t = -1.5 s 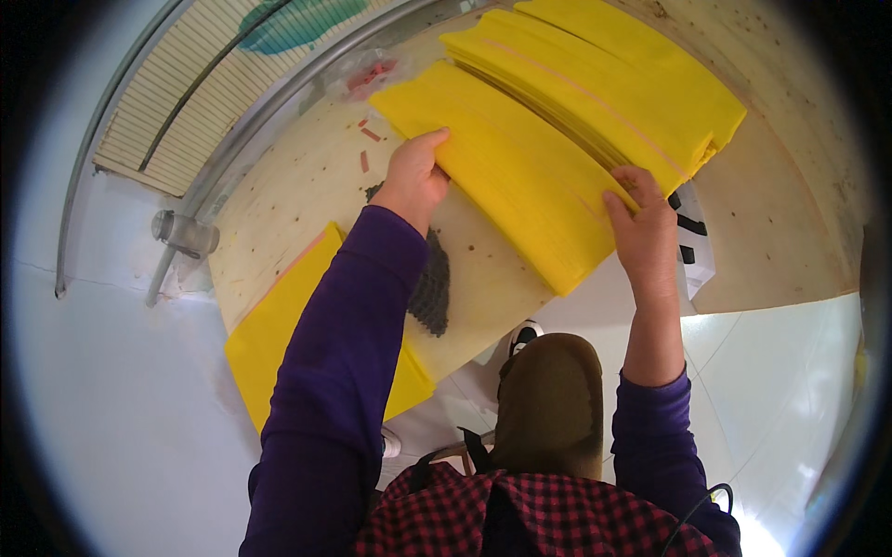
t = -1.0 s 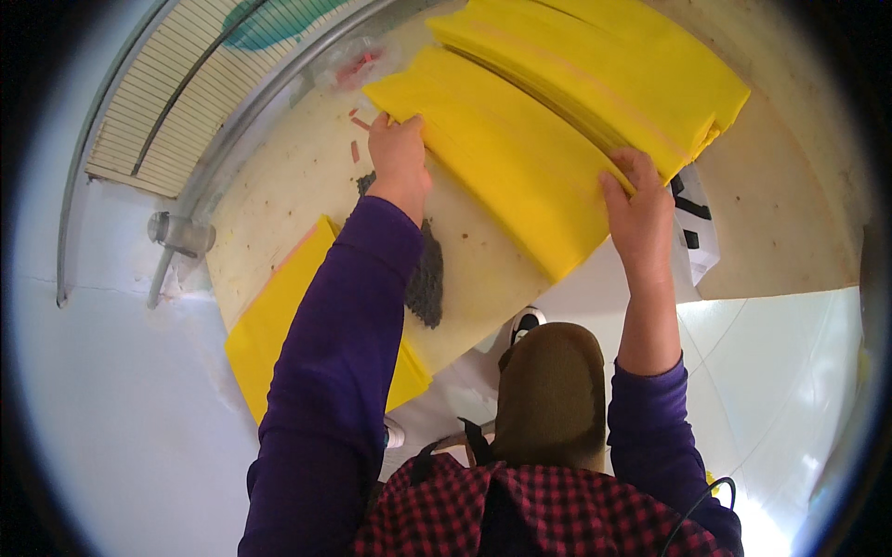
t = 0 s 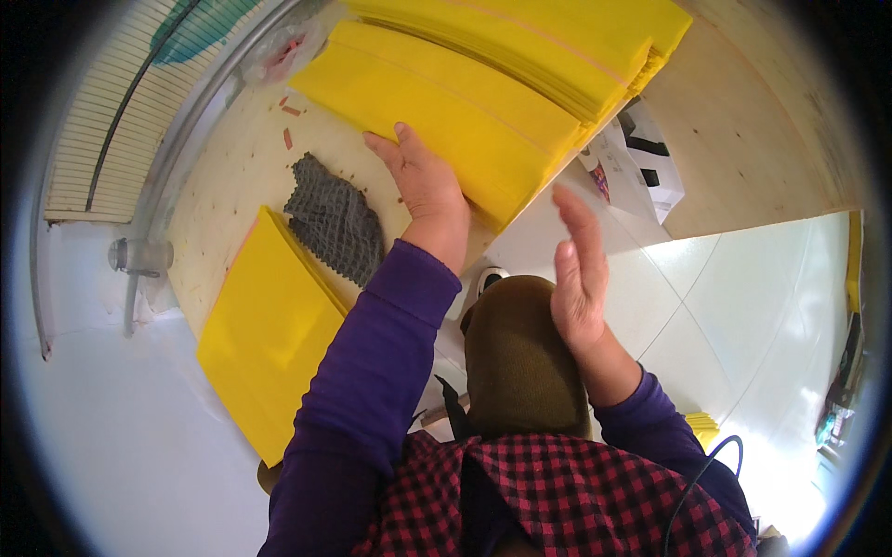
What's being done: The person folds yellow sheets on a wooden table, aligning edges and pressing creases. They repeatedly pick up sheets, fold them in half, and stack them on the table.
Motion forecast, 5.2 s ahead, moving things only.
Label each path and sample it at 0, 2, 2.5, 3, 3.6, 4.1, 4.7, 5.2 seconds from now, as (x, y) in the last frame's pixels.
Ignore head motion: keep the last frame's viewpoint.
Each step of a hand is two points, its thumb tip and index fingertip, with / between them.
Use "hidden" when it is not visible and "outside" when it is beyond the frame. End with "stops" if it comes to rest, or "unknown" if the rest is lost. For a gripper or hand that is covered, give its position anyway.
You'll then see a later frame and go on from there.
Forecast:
gray knitted cloth: (334, 220) (334, 220) (334, 220) (334, 220) (347, 186) (260, 104) (241, 206) (241, 206)
stack of flat yellow sheets: (268, 327) (268, 327) (268, 327) (268, 327) (268, 327) (268, 327) (268, 327) (287, 347)
left hand: (395, 126)/(376, 136) (288, 499)/(269, 492) (279, 493)/(259, 483) (278, 476)/(262, 465) (283, 466)/(267, 455) (284, 469)/(268, 458) (255, 462)/(254, 455) (238, 392)/(234, 384)

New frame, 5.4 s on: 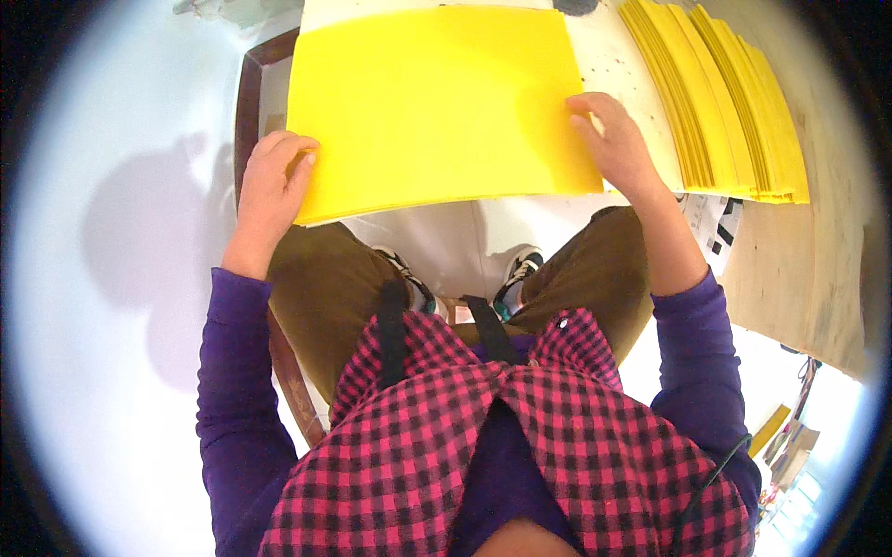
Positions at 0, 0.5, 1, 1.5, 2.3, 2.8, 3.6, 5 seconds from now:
left hand: (308, 150)/(307, 137) (295, 162)/(295, 145) (271, 240)/(263, 221) (285, 243)/(275, 221) (302, 260)/(295, 243) (297, 266)/(293, 251) (308, 262)/(302, 248) (307, 264)/(301, 250)
right hand: (574, 115)/(573, 99) (578, 120)/(579, 103) (661, 212)/(660, 225) (665, 208)/(661, 215) (643, 246)/(644, 247) (548, 261)/(546, 250) (534, 269)/(532, 258) (530, 263)/(527, 259)

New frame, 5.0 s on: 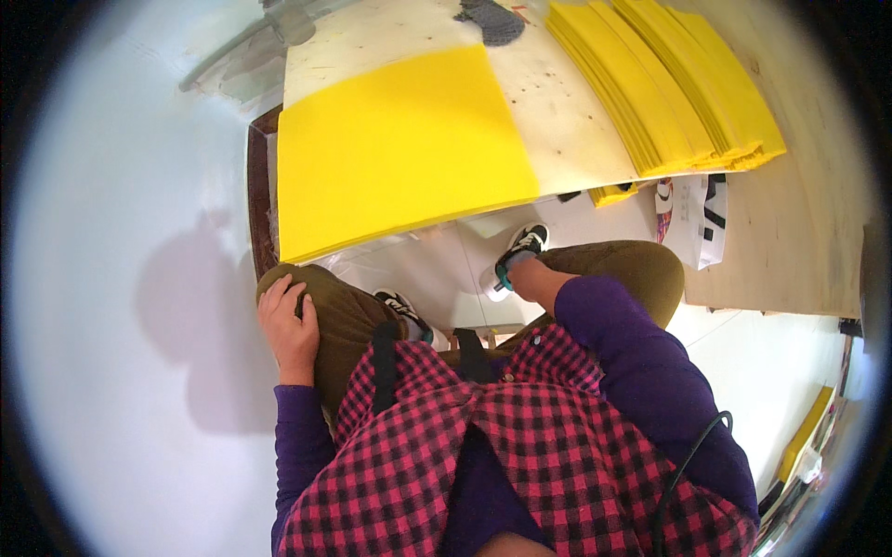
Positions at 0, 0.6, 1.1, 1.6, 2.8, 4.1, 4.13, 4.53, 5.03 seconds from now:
right hand: (523, 288)/(520, 285) (521, 286)/(524, 285) (512, 271)/(510, 269) (521, 285)/(524, 283) (518, 285)/(520, 283) (521, 287)/(523, 285) (520, 286)/(522, 285) (525, 289)/(528, 287) (531, 290)/(532, 289)

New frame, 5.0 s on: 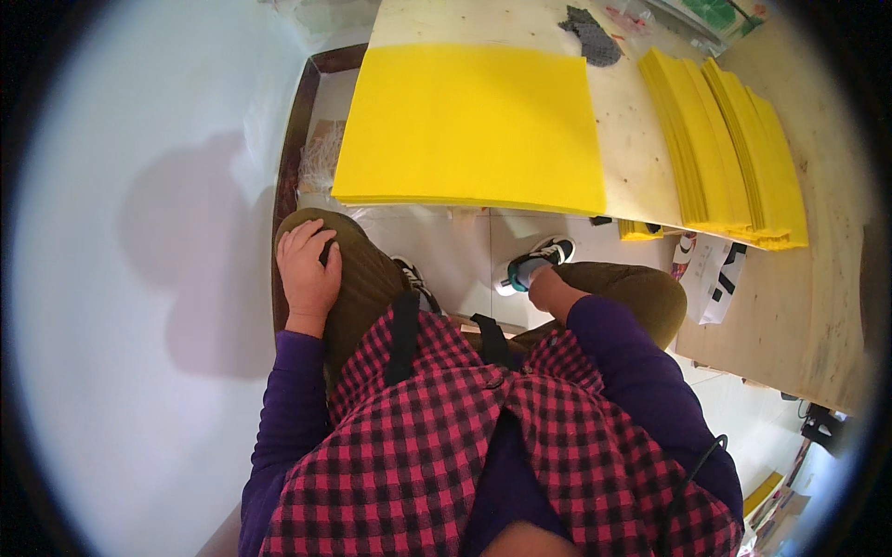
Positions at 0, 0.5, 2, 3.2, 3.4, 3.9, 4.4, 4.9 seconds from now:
left hand: (333, 245)/(331, 233) (335, 242)/(332, 230) (329, 247)/(324, 230) (424, 306)/(416, 299) (422, 304)/(414, 300) (421, 314)/(419, 308) (429, 303)/(431, 296) (427, 295)/(428, 291)
right hand: (542, 298)/(543, 297) (540, 300)/(540, 297) (518, 288)/(519, 284) (538, 279)/(539, 271) (536, 290)/(540, 281) (525, 287)/(526, 277) (527, 294)/(528, 286) (630, 106)/(631, 124)

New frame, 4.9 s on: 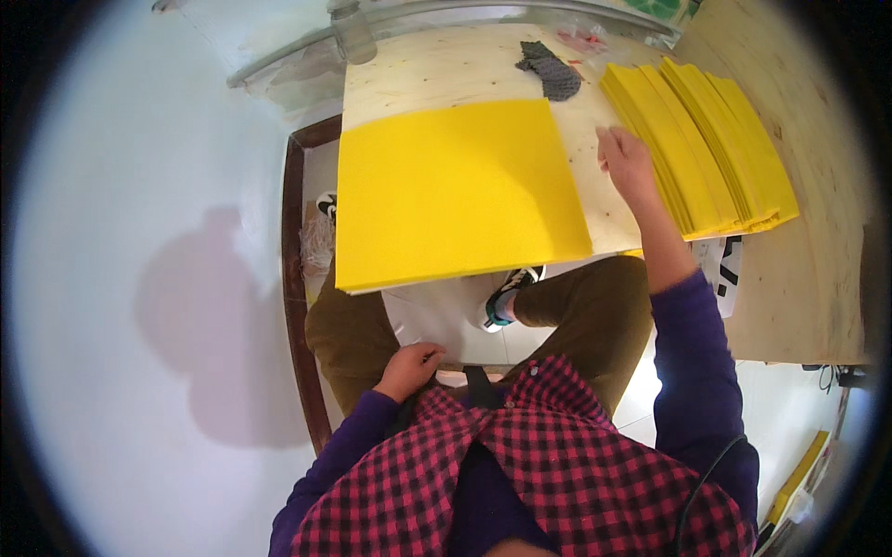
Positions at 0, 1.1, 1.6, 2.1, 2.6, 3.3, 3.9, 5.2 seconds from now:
left hand: (440, 356)/(441, 351) (324, 267)/(328, 261) (349, 203)/(354, 193) (352, 230)/(357, 216) (355, 236)/(361, 226) (344, 214)/(348, 207) (347, 235)/(351, 224) (345, 235)/(350, 212)
right hand: (596, 137)/(601, 154) (583, 166)/(575, 159) (559, 154)/(556, 147) (562, 183)/(559, 173) (555, 189)/(553, 177) (543, 170)/(543, 157) (551, 202)/(550, 187) (576, 207)/(574, 189)

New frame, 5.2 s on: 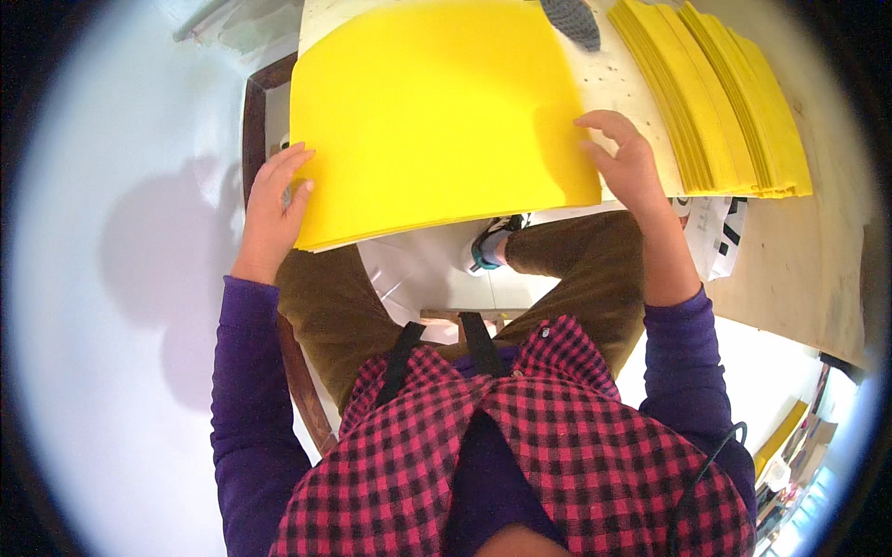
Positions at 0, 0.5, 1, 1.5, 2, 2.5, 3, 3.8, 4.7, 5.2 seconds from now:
left hand: (303, 182)/(306, 155) (312, 190)/(317, 166) (310, 199)/(315, 174) (290, 176)/(282, 149) (280, 166)/(290, 153) (449, 123)/(453, 85) (517, 173)/(523, 123) (531, 176)/(535, 129) (535, 186)/(536, 132) unknown
right hand: (583, 144)/(582, 123) (574, 145)/(575, 137) (576, 150)/(577, 145) (628, 121)/(609, 103) (615, 127)/(595, 110) (573, 180)/(586, 137) (587, 184)/(594, 150) (591, 181)/(603, 149) (582, 206)/(585, 188) (577, 207)/(585, 180)

